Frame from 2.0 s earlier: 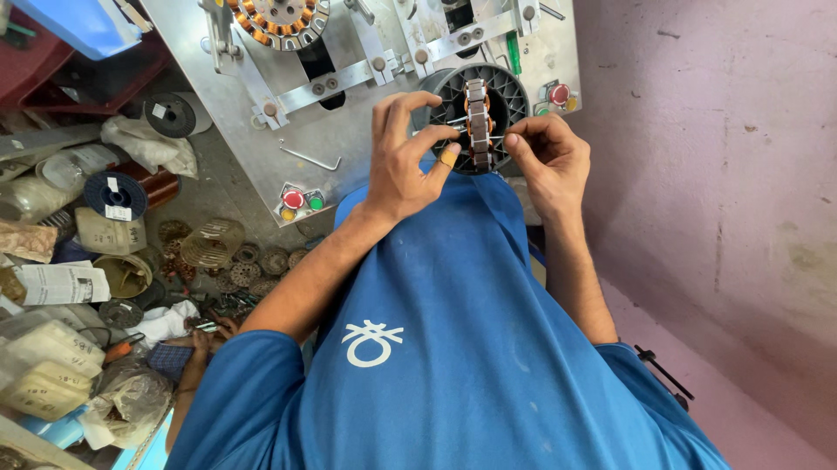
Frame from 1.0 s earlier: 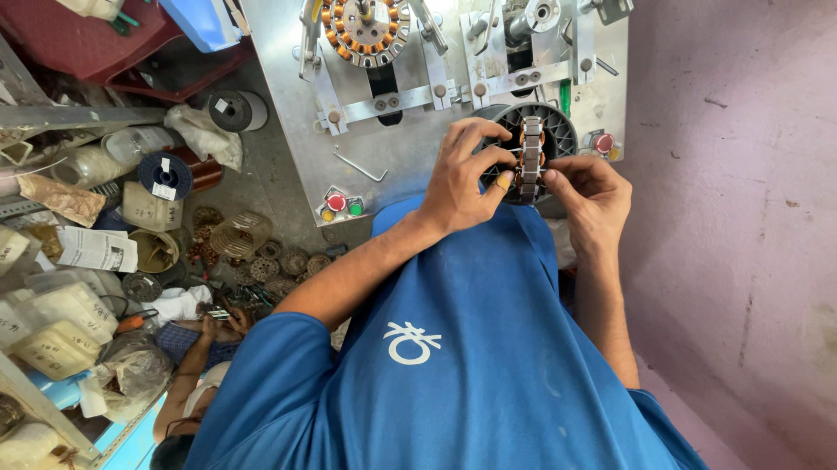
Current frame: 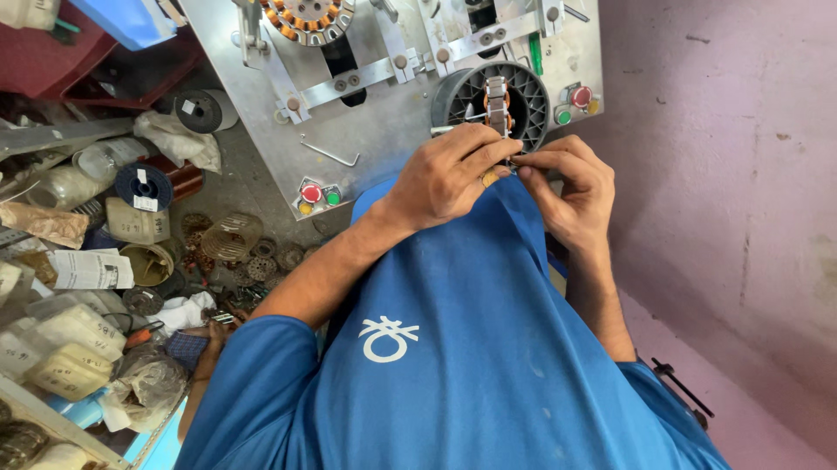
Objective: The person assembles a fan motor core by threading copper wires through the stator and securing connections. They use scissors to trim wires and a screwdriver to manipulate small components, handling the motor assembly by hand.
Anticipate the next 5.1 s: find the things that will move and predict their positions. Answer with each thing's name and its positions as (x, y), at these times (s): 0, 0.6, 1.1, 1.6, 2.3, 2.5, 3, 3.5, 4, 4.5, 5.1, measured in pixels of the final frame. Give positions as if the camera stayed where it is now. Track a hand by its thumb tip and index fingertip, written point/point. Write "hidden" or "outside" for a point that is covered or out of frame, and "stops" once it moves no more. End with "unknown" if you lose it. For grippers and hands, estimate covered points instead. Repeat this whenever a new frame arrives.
left hand: (506, 172)/(508, 152) (481, 130)/(481, 124) (478, 135)/(476, 127) (478, 136)/(476, 131) (480, 135)/(480, 129) (483, 136)/(482, 118) (505, 156)/(500, 152) (499, 158)/(495, 153) (490, 155)/(489, 155) (479, 166)/(483, 168) (473, 134)/(467, 124)
right hand: (520, 169)/(521, 157) (530, 130)/(535, 131) (520, 127)/(524, 132) (523, 128)/(527, 132) (519, 129)/(525, 132) (524, 131)/(527, 133) (518, 158)/(523, 156) (507, 164)/(513, 158) (506, 153)/(512, 146) (502, 161)/(507, 155) (536, 121)/(541, 123)

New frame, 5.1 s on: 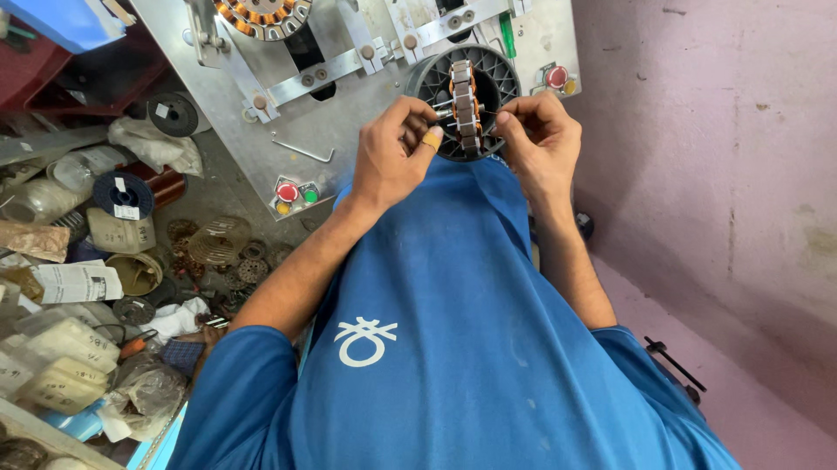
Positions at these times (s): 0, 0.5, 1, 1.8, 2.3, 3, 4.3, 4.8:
left hand: (438, 130)/(432, 120) (441, 129)/(439, 120) (444, 130)/(441, 125) (444, 131)/(440, 124) (445, 131)/(441, 124) (442, 129)/(438, 120) (454, 131)/(447, 108) (451, 123)/(444, 116)
right hand: (503, 112)/(508, 114) (493, 118)/(498, 123) (492, 121)/(496, 124) (495, 119)/(495, 123) (491, 119)/(492, 120) (487, 127)/(485, 100) (491, 116)/(494, 104) (488, 139)/(499, 118)

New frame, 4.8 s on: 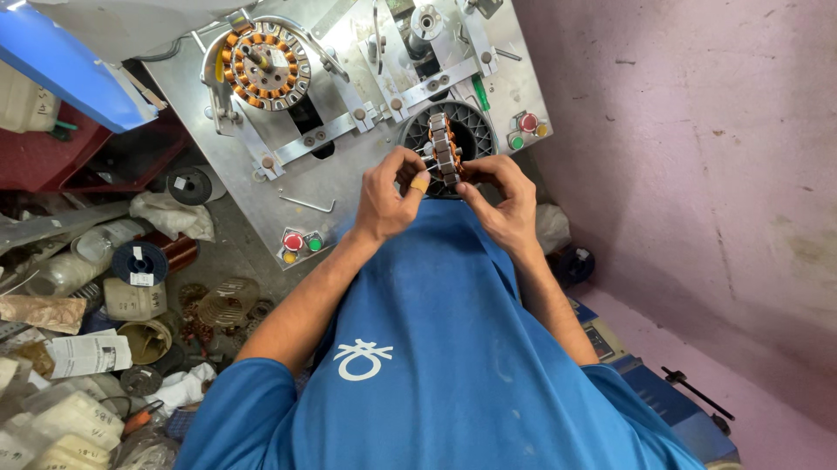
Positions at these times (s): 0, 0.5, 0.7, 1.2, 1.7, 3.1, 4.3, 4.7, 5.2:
copper-wound stator with steel shaft: (443, 149) (443, 148) (444, 157) (454, 154) (466, 147) (451, 157) (461, 145) (454, 142) (449, 140)
left hand: (427, 173)/(421, 169) (425, 174)/(419, 175) (429, 183)/(423, 182) (391, 192)/(390, 192) (419, 170)/(416, 143) (438, 183)/(460, 146) (459, 192)/(450, 176) (471, 177)/(453, 167) (463, 171)/(449, 162)
right hand: (460, 185)/(467, 166) (452, 186)/(461, 158) (449, 191)/(463, 141) (454, 196)/(470, 154) (466, 183)/(479, 144) (458, 175)/(464, 152) (479, 159)/(487, 145) (472, 159)/(486, 136) (467, 156)/(486, 130)

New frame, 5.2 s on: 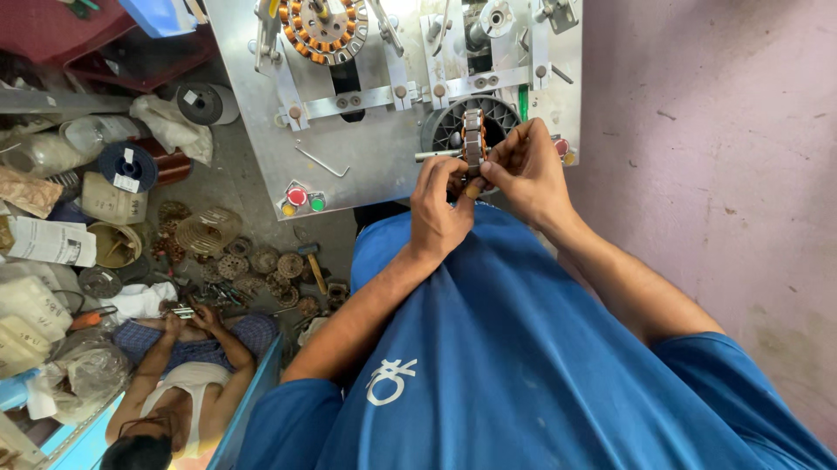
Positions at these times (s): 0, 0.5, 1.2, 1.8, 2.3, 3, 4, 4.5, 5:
copper-wound stator with steel shaft: (473, 144) (454, 143) (462, 146) (479, 158) (480, 160) (461, 169) (457, 165) (475, 171) (445, 131)
green-handled screwdriver: (523, 102) (523, 102) (523, 102) (523, 102) (542, 112) (505, 162) (497, 160) (653, 173) (570, 122)
left hand: (478, 180)/(467, 166) (461, 178)/(446, 162) (469, 181)/(452, 170) (467, 178)/(490, 140) (456, 178)/(488, 148) (463, 187)/(475, 160) (455, 183)/(466, 159) (460, 185)/(481, 159) (425, 171)/(416, 117)
right hand: (485, 165)/(513, 145) (468, 164)/(498, 143) (483, 162)/(508, 145) (536, 97)/(557, 77) (536, 124)/(550, 118) (469, 171)/(493, 161) (467, 170)/(487, 159) (617, 151)/(636, 153) (560, 112)/(588, 87)

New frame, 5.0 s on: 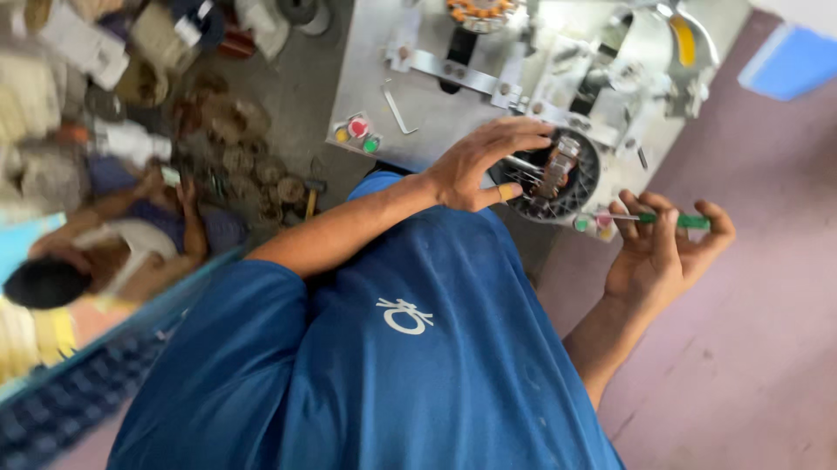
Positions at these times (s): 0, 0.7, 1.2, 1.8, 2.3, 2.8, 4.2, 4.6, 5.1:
copper-wound stator with steel shaft: (557, 167) outside stops
green-handled screwdriver: (674, 221) (208, 108) (127, 14) (182, 15) (208, 16) (210, 19) (277, 44) (335, 70) (448, 86)
left hand: (514, 190)/(542, 142) (235, 130)/(231, 115) (156, 39)/(156, 33) (211, 3)/outside (246, 14)/(245, 23) (255, 28)/(253, 24) outside outside outside
right hand: (667, 207)/(702, 198) (241, 114)/(235, 101) (139, 32)/(146, 32) (206, 50)/(211, 51) (203, 23)/(206, 23) (208, 26)/(209, 25) (272, 44)/(278, 42) (332, 62)/(342, 61) (446, 80)/(453, 82)

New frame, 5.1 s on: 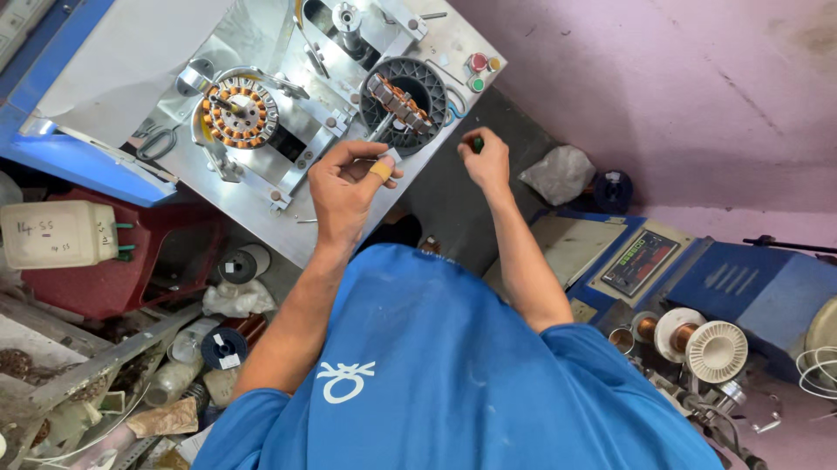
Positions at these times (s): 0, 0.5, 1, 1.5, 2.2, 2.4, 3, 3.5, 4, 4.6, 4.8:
green-handled screwdriver: (476, 144) (503, 124) (537, 99) (513, 137) (512, 137) (513, 128) (453, 114) (459, 135) (458, 126) (460, 121) (462, 105)
blue-handled scissors: (449, 99) (470, 90) (500, 78) (458, 118) (453, 121) (459, 107) (391, 82) stops
small white insulation paper piece: (392, 157) (407, 110) (384, 93) (383, 63) (377, 71) (379, 73) (417, 140) (420, 133) (418, 134) (421, 130) (425, 122)
left hand: (388, 161)/(385, 152) (403, 113)/(400, 104) (383, 96)/(376, 89) (384, 68)/(378, 60) (379, 73)/(374, 65) (380, 78)/(372, 70) (411, 141)/(412, 139) (418, 141)/(419, 134) (414, 137)/(413, 131) (413, 127)/(411, 122) (419, 130)/(420, 122)
right hand: (463, 145)/(468, 138) (452, 101)/(457, 91) (514, 124)/(514, 113) (482, 166)/(476, 148) (480, 168)/(473, 149) (478, 153)/(481, 134) (422, 138)/(418, 124) (424, 133)/(418, 127) (423, 134)/(417, 122) (425, 130)/(428, 117) (425, 121)/(429, 109)

